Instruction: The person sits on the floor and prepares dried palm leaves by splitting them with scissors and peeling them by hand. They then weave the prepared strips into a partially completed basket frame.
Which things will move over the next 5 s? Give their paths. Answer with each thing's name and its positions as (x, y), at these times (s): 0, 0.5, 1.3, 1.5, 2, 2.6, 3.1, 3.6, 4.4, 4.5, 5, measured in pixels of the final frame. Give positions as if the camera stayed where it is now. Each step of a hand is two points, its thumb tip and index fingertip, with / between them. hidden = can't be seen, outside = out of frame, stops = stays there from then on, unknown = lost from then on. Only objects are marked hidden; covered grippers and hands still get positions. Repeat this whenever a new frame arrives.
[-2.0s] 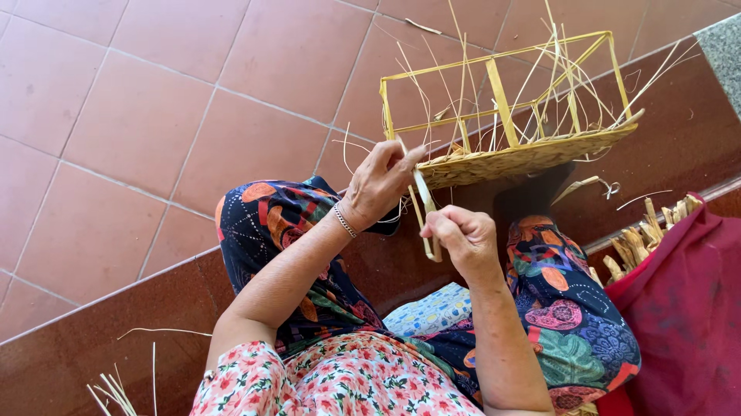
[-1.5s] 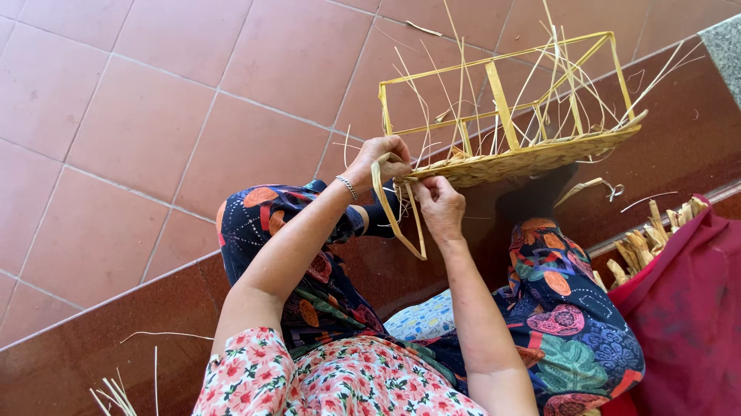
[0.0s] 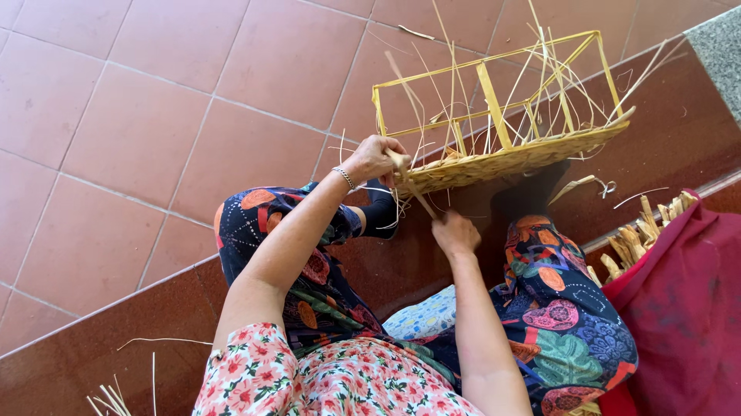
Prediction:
long dried palm leaf strip: (415, 190) (410, 182) (448, 208) (471, 212) (569, 208) (431, 214) (410, 214) (418, 210) (398, 213) (403, 201) (450, 212)
left hand: (407, 160)/(406, 162) (405, 171)/(409, 161) (402, 181)/(403, 176) (397, 183)/(403, 169) (398, 186)/(403, 179) (404, 157)/(408, 141) (409, 157)/(413, 153) (416, 167)/(417, 161) (412, 172)/(414, 166) (412, 167)/(415, 162) (407, 159)/(408, 156)
right hand: (440, 224)/(447, 223) (409, 194)/(415, 188) (447, 206)/(456, 210) (473, 212)/(478, 216) (614, 238)/(598, 210) (443, 197)/(428, 215) (419, 176)/(422, 180) (419, 174)/(424, 182) (411, 179)/(417, 181) (414, 180)/(417, 183) (480, 245)/(493, 241)

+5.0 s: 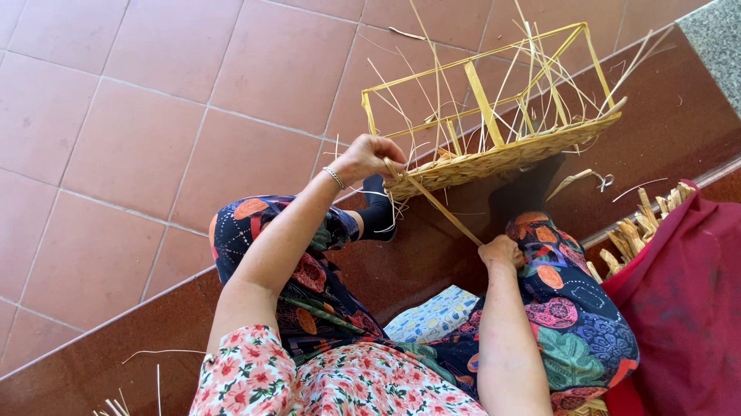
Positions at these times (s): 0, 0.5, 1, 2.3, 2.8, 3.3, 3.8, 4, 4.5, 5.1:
long dried palm leaf strip: (447, 214) (434, 200) (462, 183) (441, 183) (545, 184) (447, 199) (419, 147) (424, 149) (439, 130) (426, 177)
left hand: (402, 163)/(403, 159) (397, 169)/(405, 160) (398, 149)/(396, 153) (397, 153)/(395, 155) (388, 151)/(397, 150) (407, 161)/(391, 130) (404, 157)/(399, 149) (405, 163)/(399, 153) (408, 164)/(407, 152) (412, 157)/(412, 151)
right hand: (478, 245)/(491, 242) (423, 185)/(426, 187) (466, 184)/(465, 183) (440, 177)/(442, 179) (532, 202)/(523, 173) (450, 185)/(448, 209) (427, 172)/(430, 169) (413, 172)/(422, 174) (407, 174)/(419, 172) (441, 223)/(445, 217)

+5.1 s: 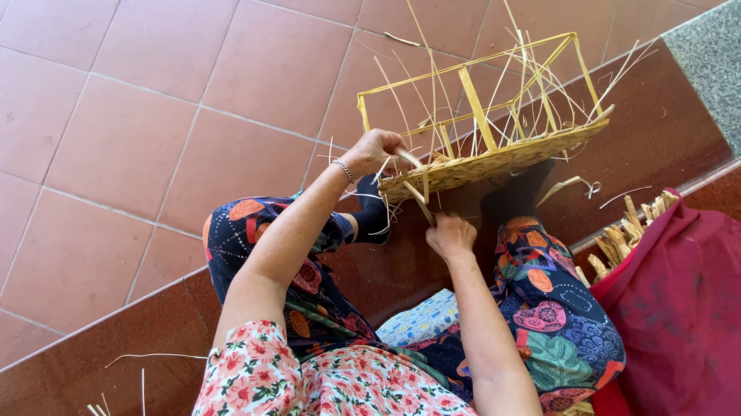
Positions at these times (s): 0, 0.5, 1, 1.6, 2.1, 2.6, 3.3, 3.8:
long dried palm leaf strip: (421, 185) (415, 191) (437, 213) (549, 183) (439, 197) (420, 199) (423, 213) (417, 216)
left hand: (407, 165)/(407, 159) (402, 181)/(400, 150) (396, 174)/(397, 170) (386, 163)/(398, 155) (407, 164)/(390, 124) (388, 149)/(397, 144) (409, 166)/(408, 162) (410, 174)/(404, 166)
right hand: (437, 230)/(440, 224) (406, 199)/(411, 192) (441, 214)/(442, 217) (552, 205)/(564, 173) (454, 207)/(449, 224) (452, 172)/(436, 181) (419, 178)/(423, 183) (417, 180)/(424, 185)

